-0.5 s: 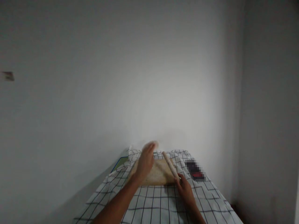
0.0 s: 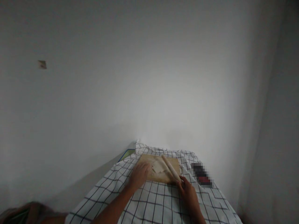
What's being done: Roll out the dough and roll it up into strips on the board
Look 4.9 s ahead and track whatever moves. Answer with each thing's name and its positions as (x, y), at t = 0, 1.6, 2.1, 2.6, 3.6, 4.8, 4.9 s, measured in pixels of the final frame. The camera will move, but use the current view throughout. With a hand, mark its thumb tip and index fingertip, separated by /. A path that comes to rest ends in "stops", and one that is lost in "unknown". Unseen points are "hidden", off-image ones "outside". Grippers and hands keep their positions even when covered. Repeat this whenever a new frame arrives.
wooden rolling pin: (171, 169) (165, 171) (160, 172) (167, 177) stops
flat piece of pale dough: (158, 167) (164, 170) (163, 167) stops
left hand: (147, 168)/(150, 165) (170, 161)/(173, 154) (163, 163)/(168, 156) (160, 162)/(166, 160) stops

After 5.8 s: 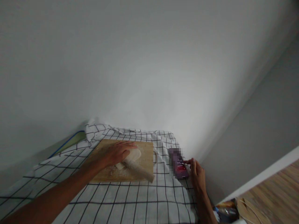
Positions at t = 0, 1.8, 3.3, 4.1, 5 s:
wooden rolling pin: hidden (123, 165) (124, 170) (131, 155) (124, 166)
flat piece of pale dough: (130, 157) (123, 159) (126, 160) (127, 157) (126, 157)
right hand: (193, 160)/(186, 164) (134, 156)/(137, 160) (132, 168)/(136, 161) (144, 139)/(145, 142) (137, 161)/(139, 155)

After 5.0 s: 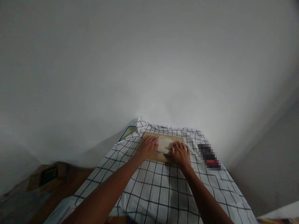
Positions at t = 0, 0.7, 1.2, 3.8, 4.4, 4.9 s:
wooden rolling pin: (164, 151) (165, 143) (165, 142) (162, 139) (161, 154) (163, 153)
right hand: (173, 148)/(174, 144) (171, 130)/(170, 130) (170, 131)/(170, 130) (170, 132)/(170, 134) (170, 146)/(170, 144) (170, 157)/(170, 153)

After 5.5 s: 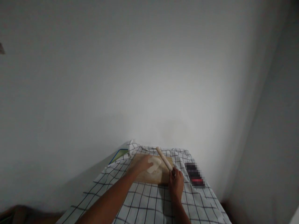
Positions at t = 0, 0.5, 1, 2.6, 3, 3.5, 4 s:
wooden rolling pin: (166, 162) (166, 161) (162, 163) (155, 166) (157, 168) (156, 171) (156, 173)
left hand: (152, 163)/(152, 158) (150, 157)/(147, 157) (149, 165)/(150, 152) (150, 159)/(152, 155) (151, 160)/(149, 153) (148, 164)/(148, 158) (148, 168)/(148, 162)
right hand: (172, 172)/(172, 168) (172, 171)/(173, 168) (168, 172)/(170, 172) (165, 162)/(163, 159) (165, 163)/(163, 160) (165, 167)/(162, 166) (165, 173)/(162, 170)

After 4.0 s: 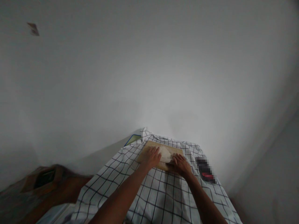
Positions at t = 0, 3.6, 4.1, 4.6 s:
wooden rolling pin: (166, 161) (166, 154) (166, 156) (166, 160)
right hand: (175, 161)/(172, 159) (175, 149)/(175, 147) (175, 154)/(174, 152) (175, 158)/(173, 158)

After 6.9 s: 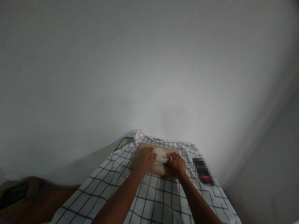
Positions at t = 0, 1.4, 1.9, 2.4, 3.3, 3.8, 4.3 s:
left hand: (154, 153)/(155, 151) (156, 145)/(155, 143) (154, 151)/(155, 152) (153, 156)/(155, 154) (156, 147)/(157, 145) (156, 148)/(157, 147) unknown
right hand: (172, 156)/(170, 156) (171, 148)/(170, 150) (172, 153)/(171, 154) (171, 159)/(170, 160) (172, 149)/(171, 151) (172, 150)/(170, 151) (172, 156)/(170, 157)

